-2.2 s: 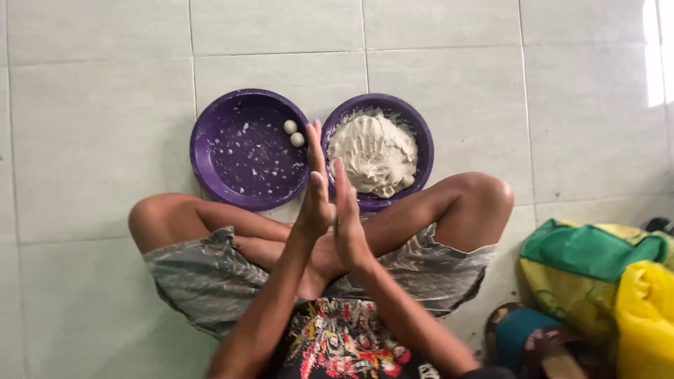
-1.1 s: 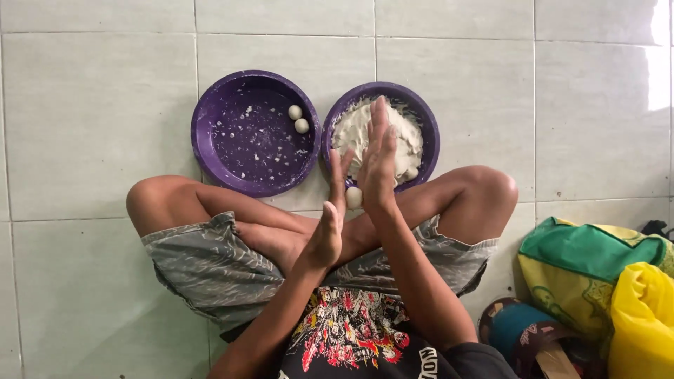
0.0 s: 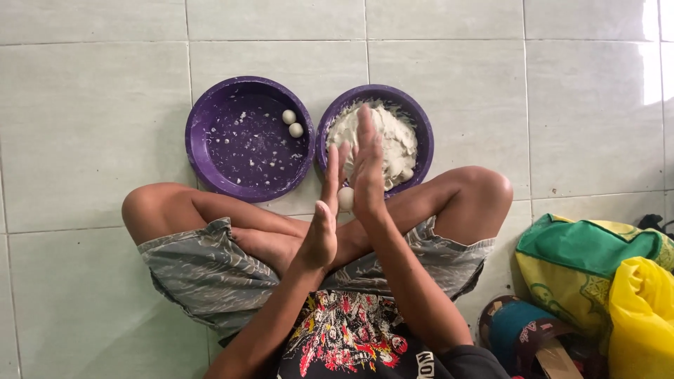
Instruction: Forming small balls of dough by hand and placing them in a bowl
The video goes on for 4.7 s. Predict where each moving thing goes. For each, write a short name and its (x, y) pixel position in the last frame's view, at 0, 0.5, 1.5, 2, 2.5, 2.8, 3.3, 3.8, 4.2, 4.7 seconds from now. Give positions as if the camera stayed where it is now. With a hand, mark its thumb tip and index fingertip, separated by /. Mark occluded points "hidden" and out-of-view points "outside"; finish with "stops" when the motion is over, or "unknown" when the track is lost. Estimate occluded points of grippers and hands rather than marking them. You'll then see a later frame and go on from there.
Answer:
small white dough ball: (345, 199) (333, 203) (344, 190) (351, 190) (330, 187) (321, 190) (321, 202) (331, 200) stops
left hand: (317, 201)/(335, 141) (311, 177)/(323, 119) (352, 199)/(342, 161) (361, 207)/(355, 171) (287, 146)/(299, 112) (291, 149)/(307, 106) (296, 167)/(303, 115) (317, 175)/(317, 129) (314, 159)/(313, 119) (325, 169)/(322, 128)
right hand: (380, 140)/(365, 107) (376, 164)/(362, 126) (420, 124)/(410, 96) (364, 158)/(335, 146) (356, 168)/(333, 139) (344, 180)/(328, 141) (346, 193)/(333, 149) (360, 177)/(347, 130) (356, 184)/(349, 145) (363, 174)/(356, 131)

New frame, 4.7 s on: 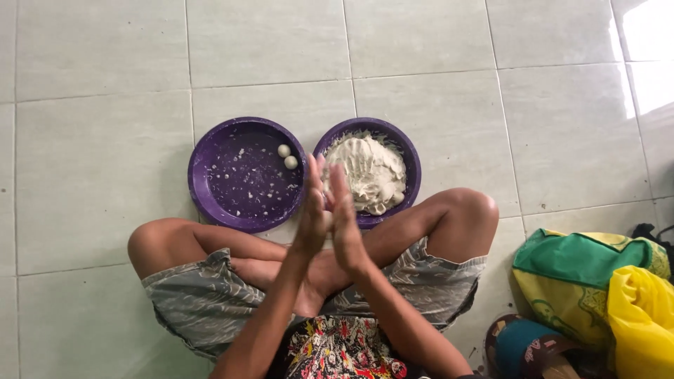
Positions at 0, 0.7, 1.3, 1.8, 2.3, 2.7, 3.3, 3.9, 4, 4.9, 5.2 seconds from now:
small white dough ball: (327, 219) (339, 217) (330, 213) (333, 223) (334, 214) (339, 219) (331, 218) (342, 216) (342, 216) (342, 214) hidden
left hand: (316, 191)/(312, 154) (326, 206)/(327, 166) (304, 187)/(312, 143) (314, 205)/(334, 162) (325, 208)/(325, 182) (332, 221)/(324, 194) (314, 202)/(316, 168) (329, 236)/(335, 199) (334, 236)/(334, 202) (332, 208)/(333, 191) (326, 190)/(315, 158)
right hand: (351, 194)/(343, 155) (356, 177)/(349, 147) (338, 203)/(328, 171) (348, 186)/(343, 161) (341, 190)/(335, 166) (358, 180)/(352, 153) (345, 197)/(333, 173) (373, 164)/(359, 139) (376, 158)/(362, 137) (340, 191)/(330, 171) (351, 187)/(338, 165)

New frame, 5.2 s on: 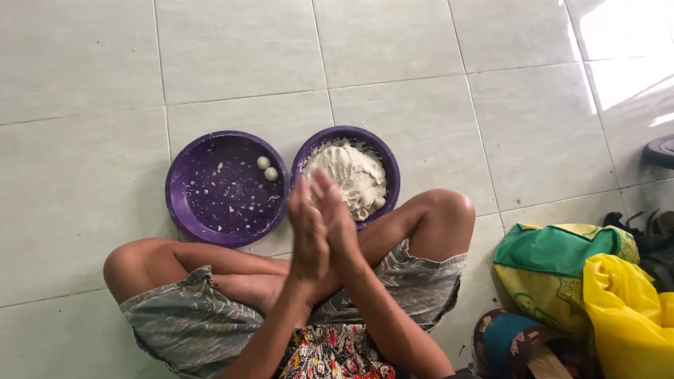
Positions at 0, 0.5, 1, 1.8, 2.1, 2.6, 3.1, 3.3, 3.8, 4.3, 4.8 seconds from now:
small white dough ball: hidden hidden hidden (274, 228) (278, 225) (284, 221) (265, 207) (266, 205) (275, 185) stops
left hand: (305, 197)/(293, 165) (309, 221)/(308, 185) (279, 197)/(269, 167) (239, 174)/(237, 144) (317, 215)/(301, 184) (284, 212)/(298, 212) (274, 204)/(274, 196) (277, 208)/(273, 193) (280, 192)/(268, 179) (278, 195)/(269, 181) (294, 210)/(289, 194)
right hand: (330, 192)/(316, 171) (307, 218)/(293, 200) (308, 204)/(290, 188) (293, 225)/(278, 202) (319, 169)/(312, 149) (319, 169)/(309, 158) (305, 186)/(297, 174) (309, 187)/(300, 176) (310, 191)/(301, 180) (322, 182)/(316, 170) (337, 205)/(345, 192)

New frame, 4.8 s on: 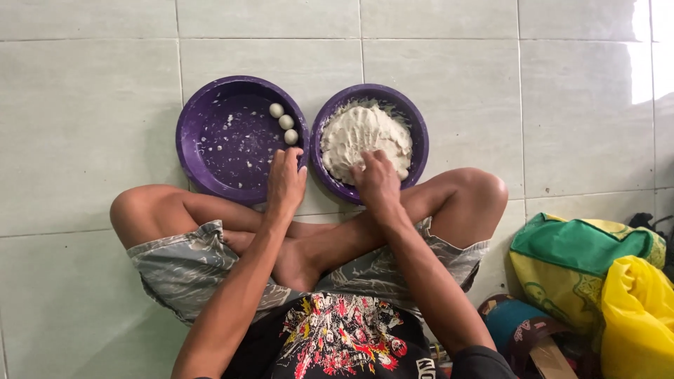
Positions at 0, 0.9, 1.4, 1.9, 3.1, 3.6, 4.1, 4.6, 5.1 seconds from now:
left hand: (305, 171)/(302, 152) (336, 193)/(331, 179) (334, 190)/(330, 178) (335, 189)/(332, 178) (331, 193)/(329, 182) (331, 194)/(330, 183) (333, 196)/(331, 184) stops
right hand: (351, 169)/(360, 157) (368, 144)/(375, 145) (351, 173)/(355, 175) (358, 174)/(357, 169) (345, 176)/(362, 171) (348, 183)/(363, 165) (358, 174)/(357, 164) (364, 168)/(363, 160) (366, 134)/(368, 159)

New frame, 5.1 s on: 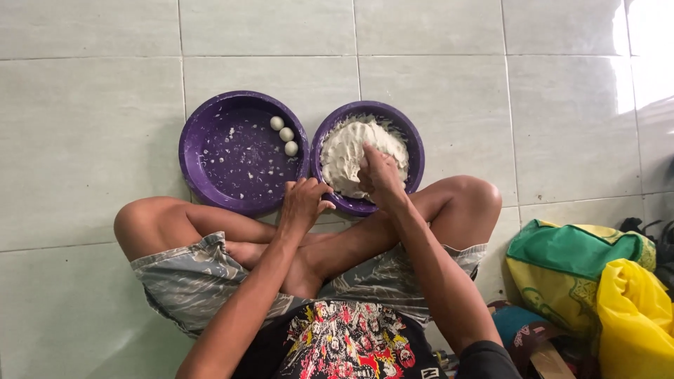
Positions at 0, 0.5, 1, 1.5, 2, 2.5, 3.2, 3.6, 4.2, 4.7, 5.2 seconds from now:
small piece of white dough: hidden (352, 172) (340, 187) (337, 192) (321, 182) (321, 168) hidden hidden hidden hidden hidden
left hand: (333, 207)/(330, 193) (338, 190)/(328, 164) (341, 195)/(334, 180) (341, 195)/(324, 200) (321, 186)/(324, 172) (328, 169)/(332, 152) (327, 166)/(338, 166) (341, 176)/(334, 146) (334, 171)/(327, 134) (336, 182)/(332, 145) (333, 180)/(334, 137)
right hand: (362, 143)/(365, 167) (374, 139)/(340, 146) (355, 153)/(334, 143) (346, 157)/(316, 155) (364, 155)/(333, 150) (351, 153)/(329, 150) (356, 153)/(335, 146) (345, 156)/(322, 145) (357, 163)/(338, 137) (341, 180)/(328, 161) (368, 162)/(351, 132)

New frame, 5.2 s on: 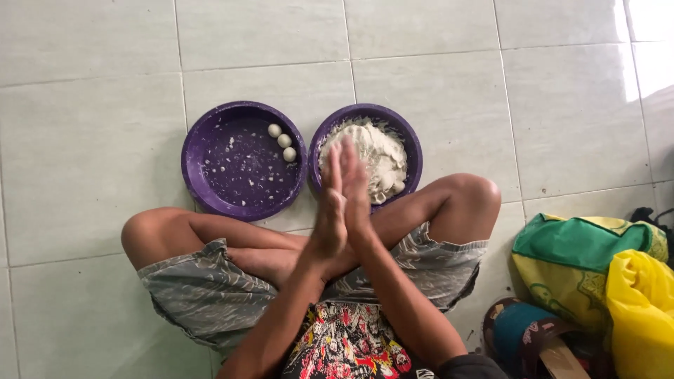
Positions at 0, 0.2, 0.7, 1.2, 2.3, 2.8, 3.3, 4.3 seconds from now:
small piece of white dough: hidden (343, 202) (349, 196) (336, 191) (330, 184) (332, 181) (327, 179) (333, 178)
left hand: (333, 186)/(334, 145) (325, 178)/(328, 138) (335, 184)/(337, 148) (321, 165)/(314, 134) (326, 167)/(316, 140) (320, 189)/(299, 161) (306, 177)/(309, 152) (324, 187)/(331, 170)
right hand: (368, 168)/(352, 139) (360, 179)/(341, 144) (381, 157)/(364, 131) (355, 173)/(340, 151) (351, 164)/(334, 146) (351, 163)/(336, 143) (354, 154)/(341, 134) (356, 140)/(354, 120)

